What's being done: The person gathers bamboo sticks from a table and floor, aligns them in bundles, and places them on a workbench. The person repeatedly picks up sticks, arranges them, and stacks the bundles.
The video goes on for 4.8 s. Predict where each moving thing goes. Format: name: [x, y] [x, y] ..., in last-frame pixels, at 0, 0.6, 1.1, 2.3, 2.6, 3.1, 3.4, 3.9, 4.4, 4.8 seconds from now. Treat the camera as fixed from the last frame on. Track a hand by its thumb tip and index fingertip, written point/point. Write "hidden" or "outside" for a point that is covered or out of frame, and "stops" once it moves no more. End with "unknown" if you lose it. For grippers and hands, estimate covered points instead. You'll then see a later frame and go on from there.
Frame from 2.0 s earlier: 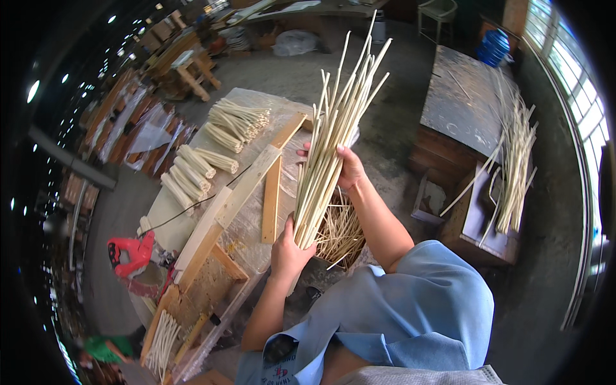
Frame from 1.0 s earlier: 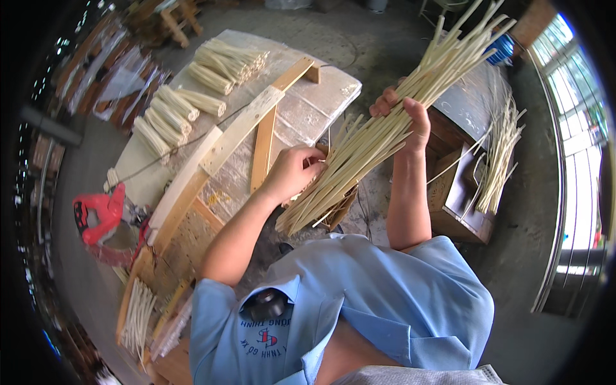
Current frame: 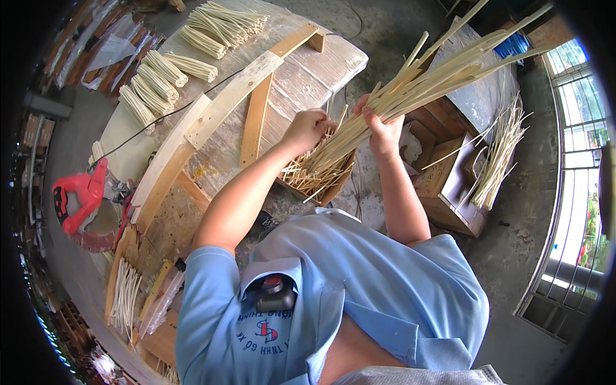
large bundle of long bamboo sticks: [390, 104] [382, 103] [362, 96] [393, 113] [412, 118] [423, 121] [427, 122] [411, 127] [383, 122] [376, 115]
single thin bamboo stick: hidden [205, 135] [159, 202] [163, 204] [249, 173] [301, 175] hidden hidden hidden [240, 212]
left hand: [331, 122]/[328, 128] [173, 132]/[189, 128] [140, 225]/[146, 219] [147, 221]/[154, 220] [244, 173]/[246, 173] [311, 178]/[312, 179] [321, 167]/[322, 169] [326, 170]/[326, 172] [301, 167]/[299, 168] [283, 186]/[282, 186]
right hand: [364, 109]/[366, 102] [352, 107]/[360, 102] [352, 87]/[361, 82] [364, 110]/[371, 107] [392, 117]/[394, 107] [410, 119]/[413, 108] [420, 121]/[423, 109] [404, 125]/[413, 113] [389, 111]/[393, 104] [372, 107]/[376, 103]

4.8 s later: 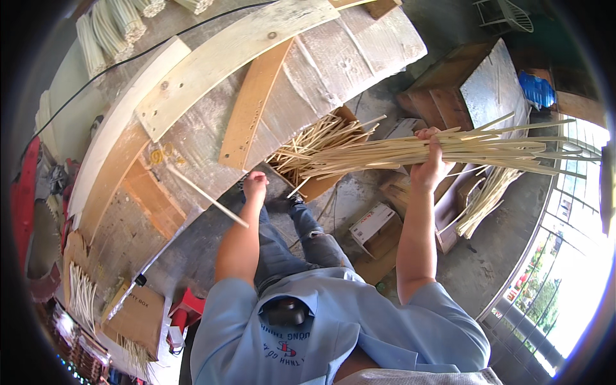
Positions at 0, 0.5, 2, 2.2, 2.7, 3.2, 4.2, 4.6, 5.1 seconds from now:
large bundle of long bamboo sticks: [433, 149] [412, 133] [467, 180] [473, 187] [464, 183] [462, 174] [456, 206] [520, 231] [517, 184]
single thin bamboo stick: [207, 196] [198, 197] [229, 193] [294, 166] [253, 184] [183, 218] [91, 194] [118, 217] [122, 258]
left hand: [265, 170]/[265, 170] [258, 227]/[259, 226] [258, 201]/[262, 203] [292, 186]/[287, 184] [394, 190]/[395, 181] [111, 245]/[120, 228] [90, 185]/[99, 190] [95, 234]/[107, 233] [296, 194]/[291, 168]
right hand: [434, 138]/[439, 134] [407, 119]/[410, 114] [474, 170]/[478, 165] [479, 181]/[484, 174] [453, 172]/[456, 166] [468, 162]/[467, 155] [481, 191]/[478, 182] [505, 224]/[517, 204] [514, 173]/[513, 164]

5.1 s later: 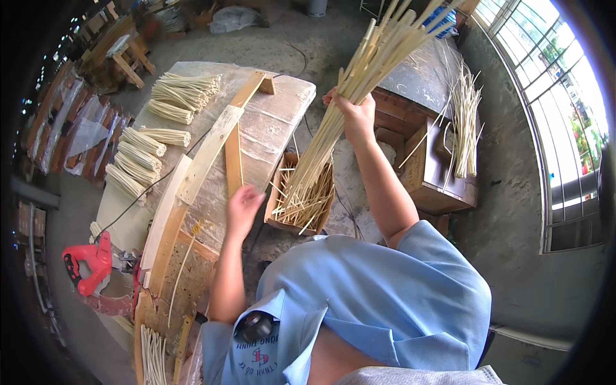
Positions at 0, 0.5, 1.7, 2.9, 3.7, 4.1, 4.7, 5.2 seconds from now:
large bundle of long bamboo sticks: [351, 94] [374, 97] [341, 106] [347, 113] [318, 133] [309, 130] [299, 126] [228, 140]
left hand: [263, 196]/[255, 186] [343, 165]/[326, 123] [324, 124]/[333, 106] [321, 165]/[320, 149] [300, 163]/[304, 159] [302, 166]/[303, 156] [298, 165]/[298, 153] [243, 161]/[239, 158]
right hand: [336, 94]/[335, 91] [374, 97]/[368, 84] [340, 96]/[337, 91] [355, 84]/[353, 84] [307, 154]/[299, 154] [304, 156]/[300, 152] [303, 154]/[300, 153] [317, 137]/[314, 138]

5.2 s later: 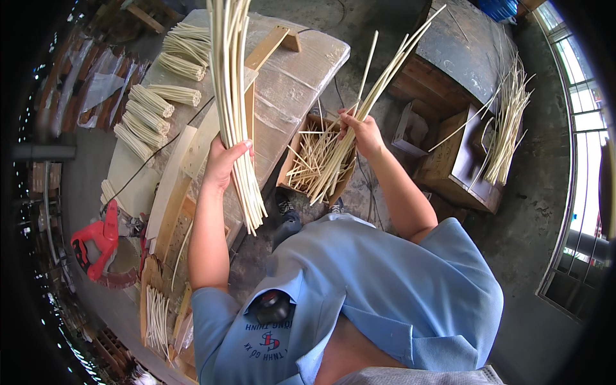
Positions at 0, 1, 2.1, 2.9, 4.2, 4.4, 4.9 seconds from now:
large bundle of long bamboo sticks: [233, 116] [291, 114] [289, 111] [279, 105] [282, 84] [253, 71] [230, 54]
small bunch of long bamboo sticks: [361, 116] [323, 120] [326, 118] [327, 120] [275, 189] [253, 118] [331, 82]
left hand: [250, 143]/[246, 136] [287, 144]/[291, 135] [292, 138]/[293, 124] [287, 129]/[291, 119] [287, 107]/[287, 102] [272, 92]/[271, 87] [258, 68]/[251, 64]
right hand: [343, 114]/[339, 113] [295, 133]/[297, 137] [307, 129]/[303, 125] [308, 129]/[307, 127] [307, 167]/[306, 161] [305, 152]/[314, 147] [308, 132]/[314, 133]

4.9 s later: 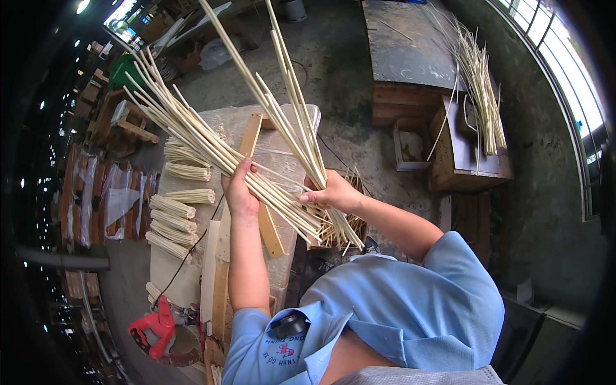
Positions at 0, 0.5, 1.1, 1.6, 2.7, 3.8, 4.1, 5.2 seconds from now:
large bundle of long bamboo sticks: [221, 156] [225, 160] [233, 169] [159, 218] [264, 176] [257, 176] [210, 221] [222, 241]
small bunch of long bamboo sticks: [303, 149] [310, 150] [280, 163] [368, 167] [296, 151] [317, 158] [293, 154] [246, 228]
left hand: [246, 160]/[240, 159] [255, 167]/[248, 165] [253, 177]/[253, 170] [151, 207]/[157, 205] [281, 201]/[282, 192] [272, 197]/[273, 190] [236, 236]/[233, 226] [233, 256]/[235, 242]
right hand: [301, 195]/[308, 193] [313, 194]/[317, 199] [308, 212]/[312, 212] [367, 197]/[369, 204] [283, 171]/[285, 169] [302, 165]/[303, 167] [281, 170]/[282, 174] [233, 244]/[236, 241]

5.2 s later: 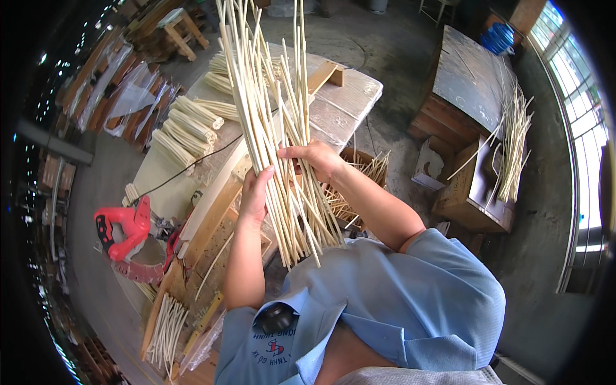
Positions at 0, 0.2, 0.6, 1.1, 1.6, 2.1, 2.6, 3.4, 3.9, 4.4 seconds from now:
large bundle of long bamboo sticks: [265, 149] [278, 144] [299, 144] [303, 142] [306, 140] [306, 139] [320, 134] [347, 116] [351, 108] [306, 129]
left hand: [271, 168]/[275, 158] [278, 162]/[281, 153] [288, 154]/[290, 146] [294, 155]/[291, 146] [302, 156]/[296, 144] [303, 153]/[301, 143] [321, 150]/[322, 158] [341, 139]/[315, 140] [357, 173]/[350, 172] [335, 193]/[322, 195]
right hand: [281, 154]/[282, 154] [296, 145]/[293, 143] [305, 148]/[299, 141] [315, 141]/[307, 137] [311, 150]/[306, 135] [304, 144]/[302, 137] [335, 137]/[299, 128] [340, 125]/[333, 117] [345, 114]/[336, 108] [304, 132]/[293, 124]

